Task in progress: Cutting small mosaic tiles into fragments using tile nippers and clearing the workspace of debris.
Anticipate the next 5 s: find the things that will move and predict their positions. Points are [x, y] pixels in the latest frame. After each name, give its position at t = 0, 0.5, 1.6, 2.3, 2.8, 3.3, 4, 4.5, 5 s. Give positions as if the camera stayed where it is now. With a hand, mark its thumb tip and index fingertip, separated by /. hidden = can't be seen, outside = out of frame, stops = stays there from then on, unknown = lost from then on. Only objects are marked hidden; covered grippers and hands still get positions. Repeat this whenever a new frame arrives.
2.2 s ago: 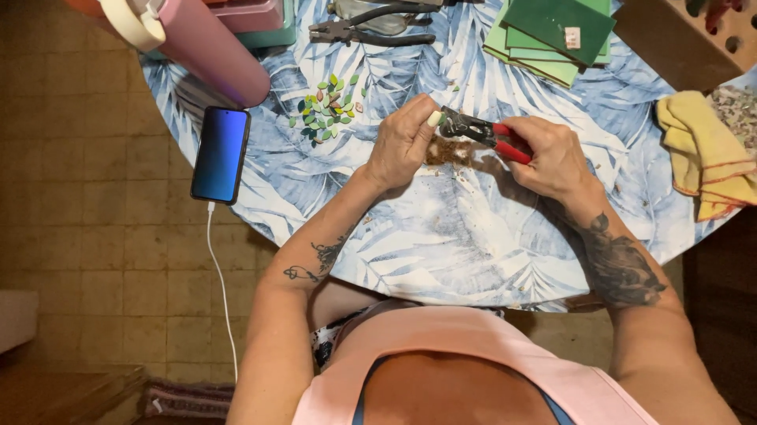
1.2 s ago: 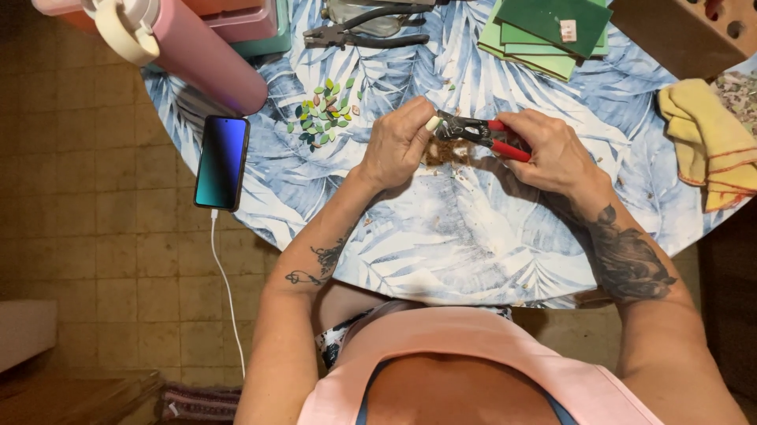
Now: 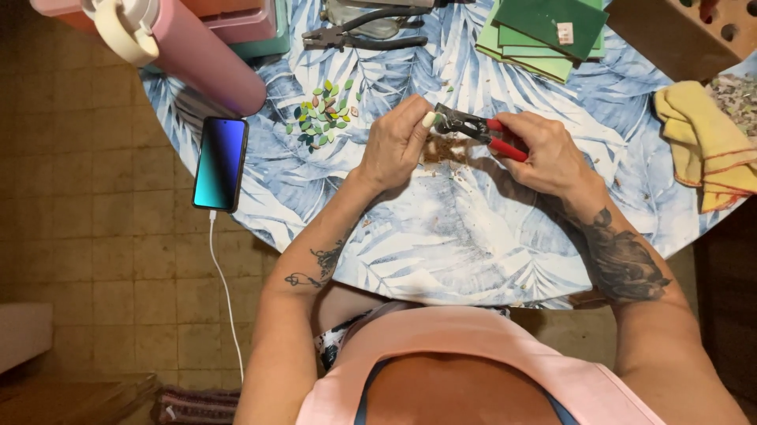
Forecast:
red-handled tile nippers: [479, 130] [478, 132] [478, 132] [479, 135] [479, 133] [500, 105] [500, 110] [500, 108] [445, 171]
left hand: [427, 117]/[430, 127] [428, 120]/[425, 131] [426, 118]/[426, 132] [428, 121]/[426, 135] [427, 119]/[425, 136] [422, 112]/[442, 127] [437, 118]/[447, 131] [321, 100]/[312, 103] [509, 191]/[502, 119]
right hand: [497, 156]/[495, 122] [499, 159]/[492, 122] [496, 155]/[494, 121] [497, 158]/[493, 126] [498, 156]/[494, 128] [509, 141]/[509, 108] [503, 141]/[506, 109] [506, 133]/[510, 120] [455, 220]/[500, 151]

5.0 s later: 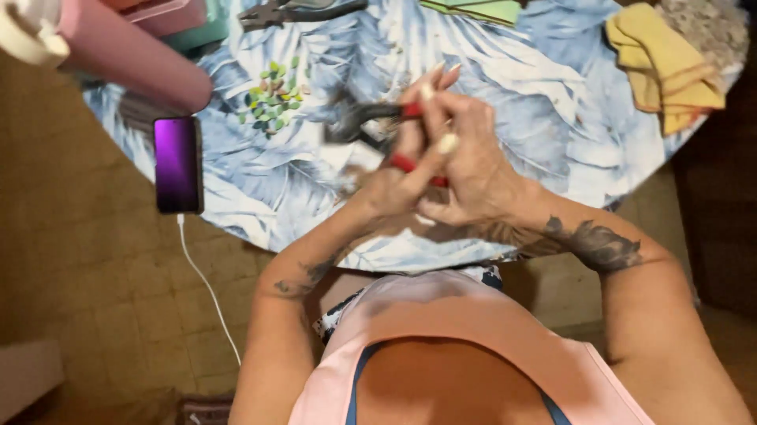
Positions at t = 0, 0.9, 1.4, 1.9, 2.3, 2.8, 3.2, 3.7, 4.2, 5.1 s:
red-handled tile nippers: [384, 133] [167, 237] [162, 243] [225, 223] [247, 220] [257, 209] [254, 201] [244, 202] [250, 202] [257, 199]
yellow cloth: [660, 65] [457, 170] [338, 232] [361, 108] [513, 138] [431, 188] [540, 92] [335, 88] [397, 31] [454, 40]
small pile of tile chips and dust: [397, 120] [397, 120] [397, 120] [415, 110] [449, 99] [488, 86] [488, 86] [488, 86] [488, 86] [510, 82]
left hand: [449, 143]/[434, 71] [205, 245]/[215, 234] [198, 265]/[201, 242] [254, 242]/[263, 225] [275, 236]/[281, 224] [278, 230]/[282, 214] [278, 221]/[284, 212] [268, 222]/[275, 212] [273, 224]/[283, 214] [278, 225]/[289, 214]
right hand: [408, 182]/[428, 101] [589, 101]/[593, 74] [312, 257]/[291, 253] [357, 124]/[341, 92] [445, 107]/[433, 83] [425, 216]/[407, 202] [526, 130]/[513, 111] [326, 126]/[315, 111] [376, 45]/[386, 31] [435, 61]/[434, 33]

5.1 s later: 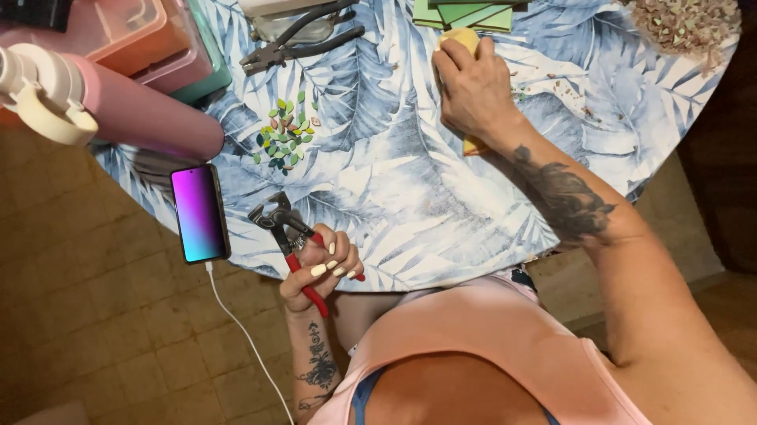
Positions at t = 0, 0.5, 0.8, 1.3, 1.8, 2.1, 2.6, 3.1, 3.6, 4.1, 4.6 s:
red-handled tile nippers: [298, 244] [299, 246] [302, 250] [303, 249] [319, 236] [324, 232] [335, 238] [335, 233] [334, 218] [306, 233] [308, 241]
yellow cloth: [461, 59] [472, 54] [471, 50] [540, 39] [513, 97] [594, 34] [568, 19] [555, 72] [563, 115] [467, 154] [365, 195]
small pile of tile chips and dust: [520, 90] [526, 93] [530, 94] [558, 81] [589, 66] hidden hidden hidden hidden hidden hidden
left hand: [322, 267]/[330, 253] [325, 266]/[331, 255] [328, 270]/[332, 256] [329, 270]/[334, 257] [341, 253]/[347, 245] [344, 254]/[352, 244] [356, 253]/[362, 243] [357, 254]/[361, 244] [350, 240]/[357, 229] [327, 255]/[332, 244] [329, 275]/[338, 247]
right hand: [442, 80]/[438, 54] [453, 64]/[444, 45] [451, 73]/[448, 57] [519, 65]/[516, 69] [511, 119]/[497, 102] [592, 55]/[582, 32] [574, 29]/outside [570, 103]/[564, 76] [582, 134]/[564, 125] unknown

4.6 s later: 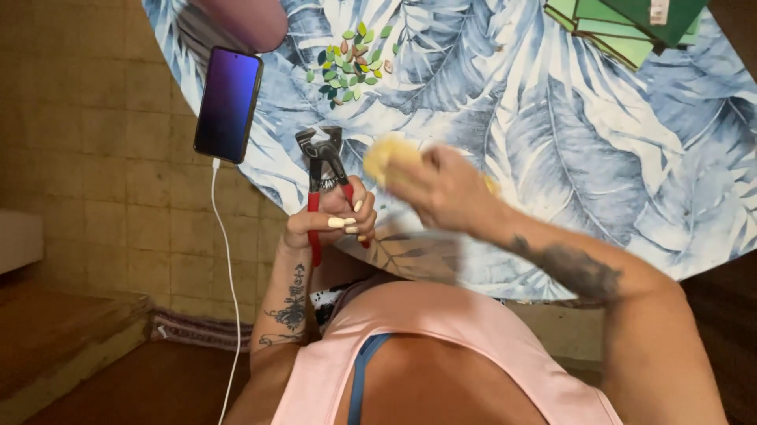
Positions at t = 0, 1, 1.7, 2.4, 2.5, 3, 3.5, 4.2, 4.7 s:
red-handled tile nippers: [330, 189] [370, 202] [613, 191] [626, 201] [660, 203] [594, 60] [560, 75] [534, 94] [532, 94]
yellow cloth: [400, 163] [752, 125] [746, 174] stops
small dark green tile piece with pale back: [659, 11] [659, 11] [659, 11] [646, 58] [643, 65] [475, 77] [467, 65] [476, 80] [479, 81]
left hand: [336, 233]/[357, 208] [403, 236]/[405, 216] [619, 167]/[654, 131] [627, 66]/[652, 56] [611, 85]/[646, 67] [488, 94]/[487, 59] [459, 64]/[464, 49] [472, 75]/[475, 58] [476, 83]/[480, 68]
right hand: [410, 192]/[390, 184] [688, 183]/[721, 133] [598, 199]/[631, 167] [605, 203]/[628, 174] [624, 201]/[633, 180] [583, 86]/[575, 95] [561, 102]/[567, 86] [544, 123]/[555, 90] [543, 126]/[555, 92]

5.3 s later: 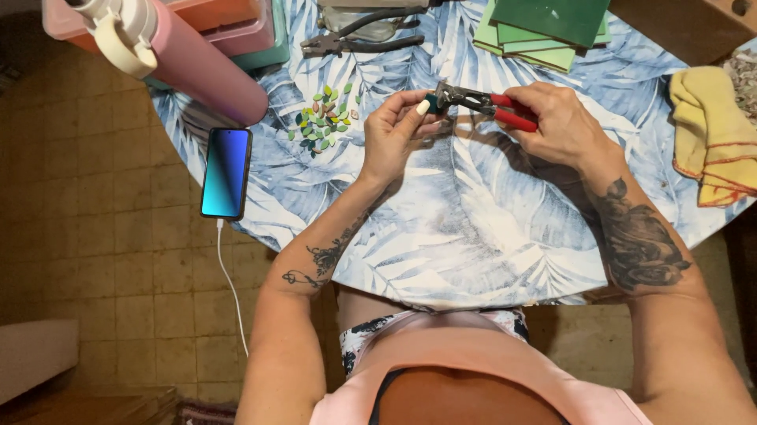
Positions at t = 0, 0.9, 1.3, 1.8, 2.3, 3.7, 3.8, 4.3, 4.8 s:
red-handled tile nippers: [486, 106] [486, 107] [485, 107] [488, 107] [483, 119] [497, 100] [491, 106] [478, 117] [478, 119]
small dark green tile piece with pale back: [432, 104] [435, 104] [434, 104] [436, 105] [428, 124] [409, 98] [409, 91] [417, 100] [421, 108]
left hand: [421, 106]/[427, 93] [422, 106]/[428, 94] [423, 106]/[429, 92] [422, 106]/[430, 94] [410, 104]/[441, 106] [419, 105]/[412, 95] [413, 100]/[410, 91] [416, 100]/[417, 92] [424, 105]/[423, 96]
right hand: [503, 131]/[504, 101] [507, 133]/[503, 102] [508, 134]/[503, 101] [509, 130]/[506, 102] [512, 134]/[507, 108] [516, 133]/[506, 100] [507, 134]/[499, 101] [497, 143]/[494, 107] [501, 147]/[493, 108]

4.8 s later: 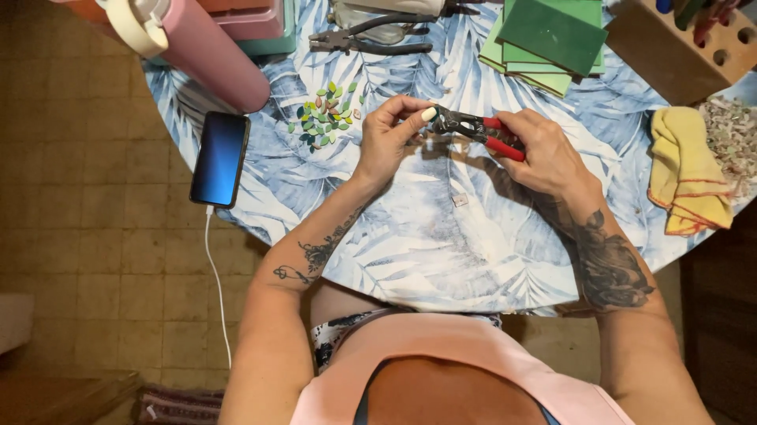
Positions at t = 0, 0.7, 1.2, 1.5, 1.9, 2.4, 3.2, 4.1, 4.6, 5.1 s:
small dark green tile piece with pale back: [432, 116] [432, 117] [433, 119] [436, 120] [433, 125] [432, 125] [434, 133] [434, 125] [437, 134] [436, 135]
left hand: [431, 112]/[431, 103] [430, 114]/[430, 108] [433, 116]/[433, 113] [432, 115]/[432, 113] [426, 122]/[429, 135] [426, 122]/[429, 135] [427, 128]/[427, 138] stops

